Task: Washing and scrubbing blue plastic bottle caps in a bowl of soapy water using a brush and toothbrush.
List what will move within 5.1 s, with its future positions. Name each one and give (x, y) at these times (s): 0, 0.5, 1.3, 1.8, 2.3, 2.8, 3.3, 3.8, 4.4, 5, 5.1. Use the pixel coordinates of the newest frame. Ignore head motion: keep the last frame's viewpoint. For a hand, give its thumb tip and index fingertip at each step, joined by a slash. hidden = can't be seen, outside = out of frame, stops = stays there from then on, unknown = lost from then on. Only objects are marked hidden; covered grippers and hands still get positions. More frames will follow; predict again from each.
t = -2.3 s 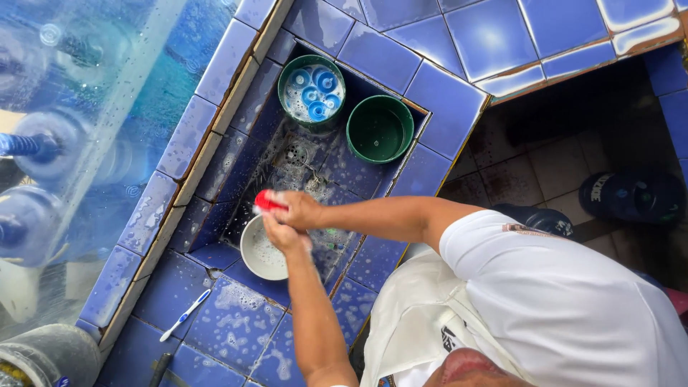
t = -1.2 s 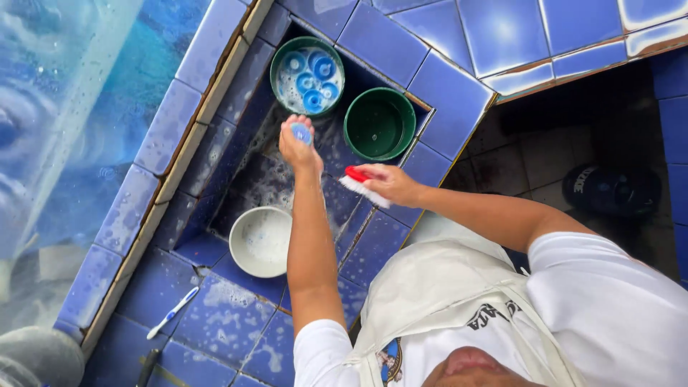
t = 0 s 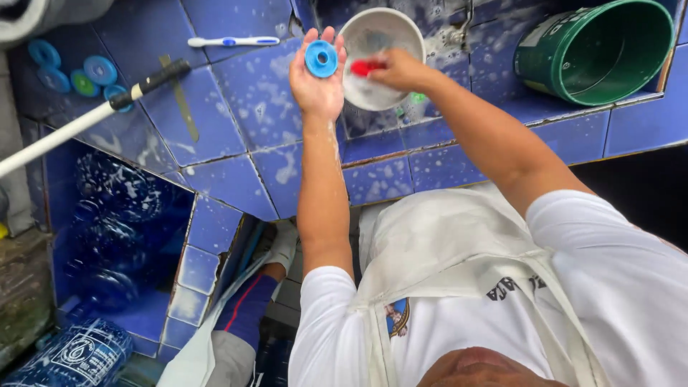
red scrub brush with white bristles: (364, 68) (388, 72) (533, 137) (594, 99) (473, 79) (415, 43) (428, 44) hidden hidden hidden hidden
white and blue toothbrush: (233, 42) (233, 42) (233, 42) (233, 42) (233, 42) hidden hidden hidden (372, 64) (407, 40) (399, 45)
bright blue bottle cap: (320, 59) (358, 45) hidden hidden hidden hidden hidden hidden hidden hidden hidden
light blue bottle cap: hidden hidden hidden hidden outside (349, 51) (311, 62) (335, 77) (361, 93) (334, 74) (350, 69)
left hand: (302, 53)/(316, 34) (357, 30)/(365, 28) unknown
right hand: (371, 79)/(365, 69) (395, 81)/(394, 56) (540, 140)/(546, 120) (593, 105)/(615, 83) (479, 85)/(479, 63) (366, 70)/(361, 59) (384, 64)/(384, 54) (365, 52)/(373, 37) (382, 62)/(376, 67) (406, 57)/(404, 52) (414, 62)/(402, 63)

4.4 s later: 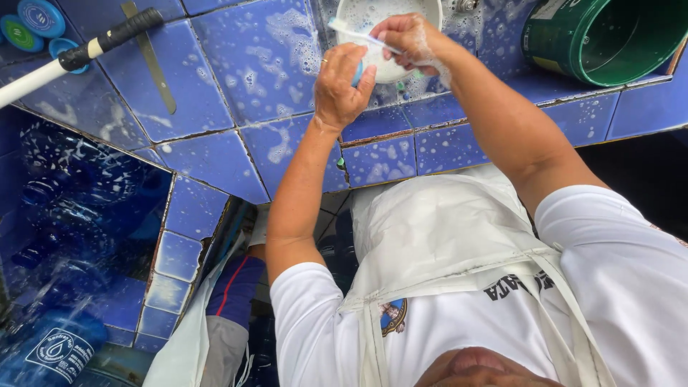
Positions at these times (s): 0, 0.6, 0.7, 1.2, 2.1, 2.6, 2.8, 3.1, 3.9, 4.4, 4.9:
white and blue toothbrush: (368, 39) (408, 13) (402, 19) (423, 65) (464, 87) (448, 85) (452, 96) (454, 77) (432, 88) (439, 85) (411, 83)
light blue bottle cap: (357, 72) (330, 49) (349, 45) (407, 81) (450, 84) (480, 72) (466, 95) (465, 83) (434, 86) (432, 94) (419, 88)
left hand: (362, 66)/(362, 51) (311, 34)/(337, 24) (331, 29)/(353, 20) (418, 46)/(428, 67) (448, 50)/(467, 66) (466, 53)/(488, 60) (450, 80)/(478, 80) (449, 65)/(474, 66) (424, 62)/(446, 65) (437, 68)/(450, 86) (403, 71)/(426, 70)
right hand: (379, 38)/(371, 43) (406, 32)/(403, 27) (417, 40)/(403, 40) (431, 72)/(431, 69) (486, 79)/(496, 72) (472, 97)/(475, 97) (468, 104)/(465, 115) (467, 96)/(458, 106) (450, 94)/(448, 95) (451, 83)/(463, 84) (423, 98)/(426, 119)

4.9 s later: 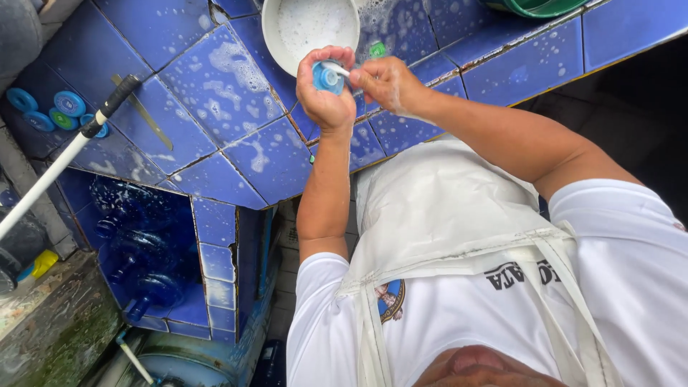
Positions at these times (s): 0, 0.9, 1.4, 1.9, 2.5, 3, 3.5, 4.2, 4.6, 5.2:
red scrub brush with white bristles: hidden hidden hidden hidden hidden hidden hidden (333, 52) (275, 38) outside
white and blue toothbrush: (341, 71) (361, 32) (436, 33) (533, 6) outside hidden hidden hidden hidden outside
light blue bottle cap: (329, 77) (349, 10) outside hidden hidden hidden hidden hidden hidden hidden
bright blue bottle cap: hidden hidden hidden hidden hidden (284, 55) (257, 72) (264, 82) (280, 48) outside
left hand: (307, 67)/(330, 59) (317, 11)/(334, 15) outside unknown
right hand: (352, 83)/(366, 101) (373, 43)/(373, 62) (443, 47)/(441, 60) (520, 38)/(520, 29) outside unknown

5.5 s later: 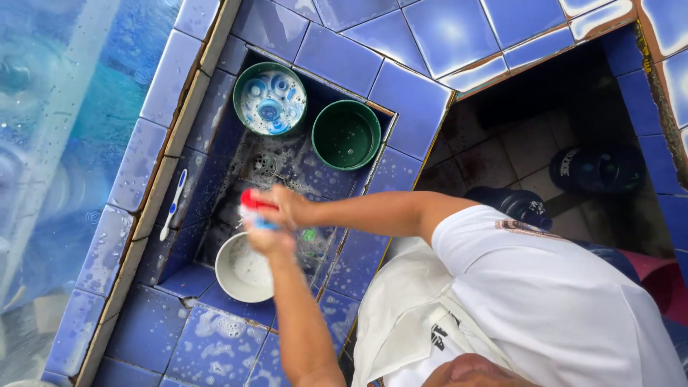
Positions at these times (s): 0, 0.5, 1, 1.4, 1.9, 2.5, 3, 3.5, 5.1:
red scrub brush with white bristles: (258, 203) (367, 173) (341, 196) (274, 219) (255, 244) (258, 240) (363, 175) (319, 191) hidden
bright blue bottle cap: (264, 224) (269, 121) hidden hidden hidden hidden hidden hidden hidden
bright blue bottle cap: hidden hidden hidden (267, 242) (258, 238) (245, 232) hidden hidden hidden
left hand: (248, 206)/(258, 201) (251, 145)/(240, 139) (282, 255)/(271, 257) (254, 238)/(252, 239) (253, 247)/(258, 235) (238, 230)/(249, 220) (260, 145)/(258, 139) (285, 245)/(272, 249) (265, 109)/(279, 110)
right hand: (259, 228)/(245, 205) (369, 173)/(361, 157) (346, 205)/(336, 185) (277, 220)/(267, 209) (261, 247)/(252, 233) (263, 238)/(249, 229) (367, 169)/(357, 158) (324, 191)/(312, 179) unknown

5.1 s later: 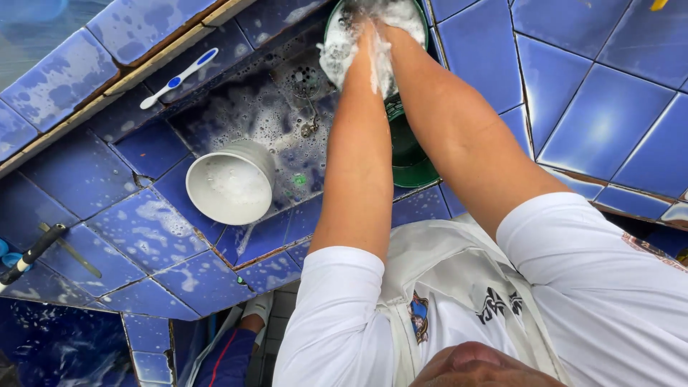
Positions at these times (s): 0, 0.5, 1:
bunch of blue bottle caps: hidden (367, 15) (405, 112)
left hand: (356, 13)/(368, 21) (357, 13)/(363, 20) (405, 102)/(388, 82)

